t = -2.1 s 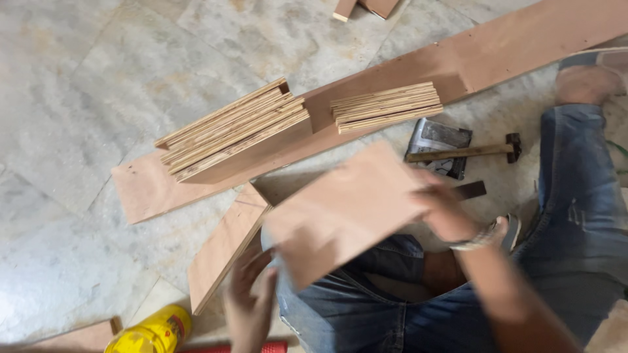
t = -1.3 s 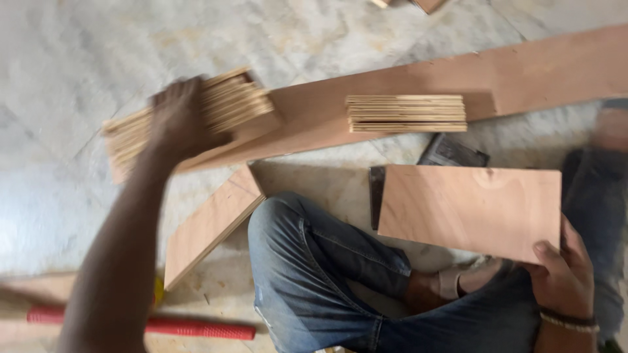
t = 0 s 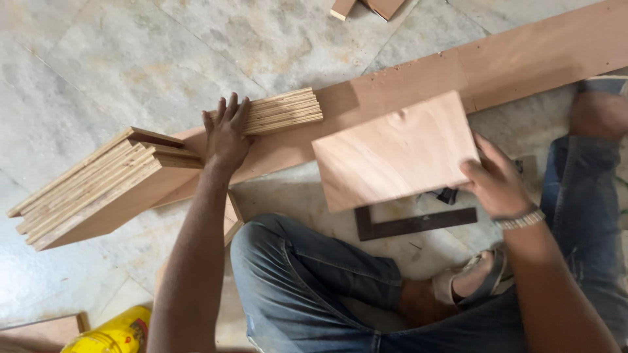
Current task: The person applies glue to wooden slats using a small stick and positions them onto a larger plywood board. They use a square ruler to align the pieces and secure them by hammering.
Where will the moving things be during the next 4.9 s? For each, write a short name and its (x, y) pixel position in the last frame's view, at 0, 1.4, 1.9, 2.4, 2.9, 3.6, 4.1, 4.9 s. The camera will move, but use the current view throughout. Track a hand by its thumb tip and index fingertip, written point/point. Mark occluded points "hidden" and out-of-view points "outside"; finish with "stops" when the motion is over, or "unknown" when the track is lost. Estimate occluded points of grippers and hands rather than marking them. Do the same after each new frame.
rectangular plywood panel: (395, 152) (365, 114) (358, 121) stops
flat plywood slat: hidden (373, 140) (373, 129) (356, 289) stops
plywood panel with pencil lines: (230, 218) (230, 218) (230, 218) (230, 218) (190, 284) (200, 264) stops
left hand: (254, 138)/(246, 98) (342, 169)/(341, 138) (332, 156)/(321, 121) (265, 282)/(247, 264) (229, 303)/(231, 284) (283, 349)/(258, 352) outside (339, 156)/(317, 147)
right hand: (464, 162)/(461, 134) (414, 135)/(429, 120) (422, 134)/(439, 110) (499, 250)/(496, 227) (449, 265)/(456, 242) (488, 309)/(492, 292) outside (517, 301)/(517, 282)

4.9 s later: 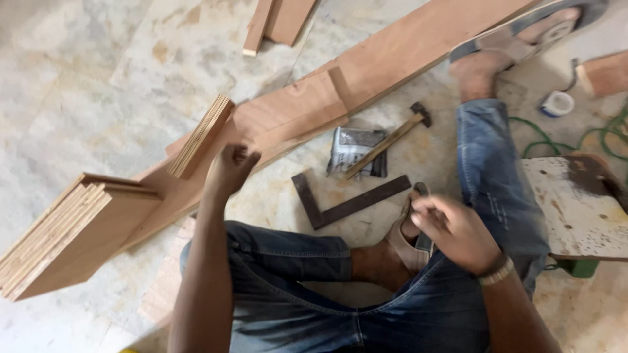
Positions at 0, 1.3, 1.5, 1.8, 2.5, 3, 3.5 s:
flat plywood slat: (299, 127) (279, 145) (283, 147) (278, 145) (283, 138) (287, 147) (287, 146)
thick plywood slat bundle: hidden hidden hidden (191, 147) (232, 136) (337, 115) (314, 108)
small stack of plywood slats: (201, 135) (201, 135) (187, 149) (192, 155) stops
left hand: (259, 150)/(243, 150) (224, 139)/(218, 138) (201, 143)/(186, 138) (208, 150)/(189, 141) (235, 152)/(234, 155) (289, 161)/(279, 137) (288, 160)/(277, 138)
right hand: (414, 218)/(416, 206) (303, 154)/(292, 133) (310, 157)/(301, 137) (305, 159)/(295, 133) (330, 182)/(330, 154) (344, 131)/(348, 123) (319, 123)/(326, 122)

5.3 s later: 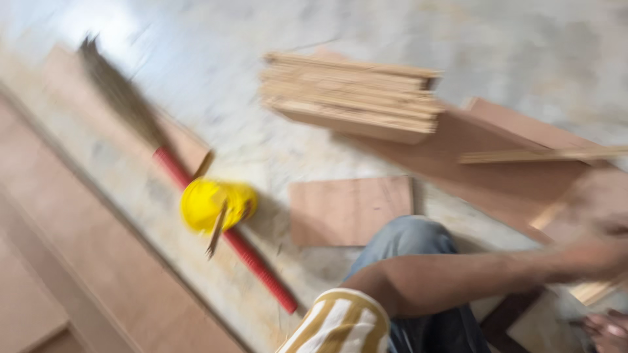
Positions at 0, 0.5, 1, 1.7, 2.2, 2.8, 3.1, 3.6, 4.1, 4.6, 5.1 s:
flat plywood slat: hidden (452, 197) (174, 214) (426, 240) outside outside outside outside outside outside outside
thick plywood slat bundle: (599, 291) hidden hidden outside stops
yellow glue tub: (216, 205) (216, 205) (216, 205) (551, 314) (623, 351) outside stops
thin wooden glue stick: (216, 230) (216, 230) (216, 230) outside outside outside outside outside outside outside outside
left hand: outside (455, 242)/(468, 238) (184, 205)/(181, 205) (403, 232)/(441, 244) outside outside outside outside outside outside outside
right hand: (594, 309)/(589, 301) (482, 266)/(482, 257) (226, 239)/(233, 203) outside outside outside outside outside outside outside outside

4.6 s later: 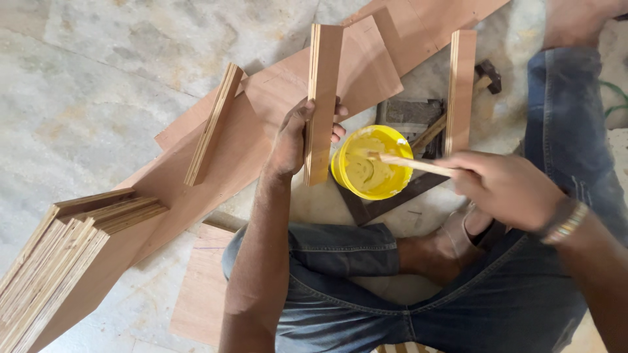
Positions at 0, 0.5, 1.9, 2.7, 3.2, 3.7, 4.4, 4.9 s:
flat plywood slat: (323, 103) (302, 93) (323, 92) (329, 109) (336, 105) (316, 101) (299, 89) (312, 94)
thin wooden glue stick: (422, 166) (424, 181) (362, 121) (432, 160) (358, 161) (408, 160) (358, 154) (365, 148)
left hand: (306, 101)/(337, 100) (283, 84)/(316, 78) (298, 85)/(326, 80) (310, 93)/(332, 89) (350, 126)/(347, 102) (324, 103)/(330, 94) (277, 84)/(311, 83) (287, 88)/(320, 87)
right hand: (451, 179)/(441, 165) (450, 202)/(435, 199) (383, 146)/(385, 127) (465, 167)/(458, 153) (388, 166)/(388, 160) (451, 162)/(439, 154) (397, 173)/(385, 157) (399, 164)/(385, 150)

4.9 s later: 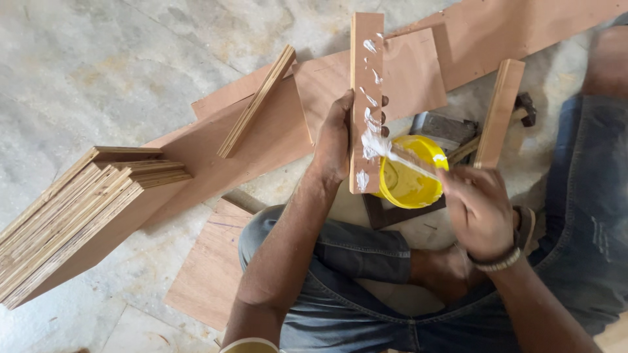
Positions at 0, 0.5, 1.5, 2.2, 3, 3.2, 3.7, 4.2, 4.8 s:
flat plywood slat: (367, 102) (346, 98) (344, 88) (391, 101) (386, 99) (397, 100) stops
thick plywood slat bundle: (499, 116) (499, 116) (499, 116) (499, 116) (499, 116) (499, 116) (499, 116) (500, 107) (516, 94)
yellow glue tub: (412, 173) (412, 173) (412, 173) (412, 173) (412, 173) (412, 173) (351, 176) (136, 343) (135, 315)
thin wooden glue stick: (412, 165) (464, 162) (449, 181) (449, 181) (449, 181) (449, 181) (416, 167) (240, 261) outside
left hand: (347, 92)/(380, 97) (332, 93)/(361, 93) (352, 88)/(342, 64) (368, 126)/(369, 85) (366, 129)/(362, 87) (391, 147)/(370, 96) (377, 231)/(321, 169) (166, 335)/(128, 351) (283, 217)/(263, 201)
right hand: (447, 187)/(438, 171) (500, 194)/(492, 167) (436, 110)/(440, 79) (437, 95)/(437, 61) (441, 97)/(447, 60) (466, 113)/(459, 108) (458, 155)/(439, 153) (478, 138)/(509, 123) (523, 119)/(502, 113)

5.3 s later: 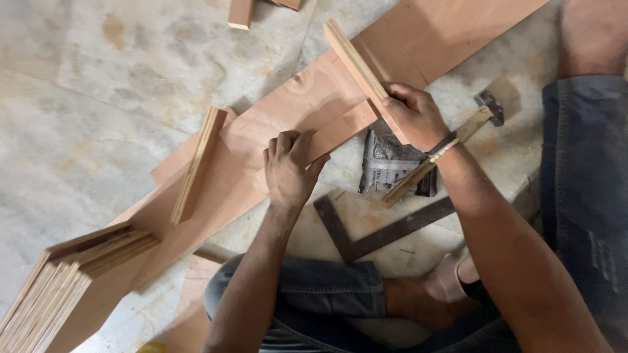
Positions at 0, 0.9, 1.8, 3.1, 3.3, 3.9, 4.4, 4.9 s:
flat plywood slat: (329, 137) (331, 132) (325, 130) (319, 124) (321, 127) (322, 124) (320, 127) (322, 130)
thick plywood slat bundle: (366, 81) (387, 60) (363, 69) (349, 67) (352, 69) (348, 66) (348, 56) (503, 102)
left hand: (326, 159)/(311, 129) (324, 144)/(320, 122) (327, 148)/(310, 120) (317, 142)/(302, 120) (319, 144)/(303, 121) (322, 144)/(303, 120) (323, 141)/(304, 119) (382, 175)/(382, 166)
right hand: (385, 101)/(378, 89) (409, 84)/(406, 77) (384, 88)/(389, 77) (366, 89)/(373, 76) (365, 89)/(371, 76) (361, 85)/(365, 77) (374, 75)/(377, 78) (498, 123)/(499, 125)

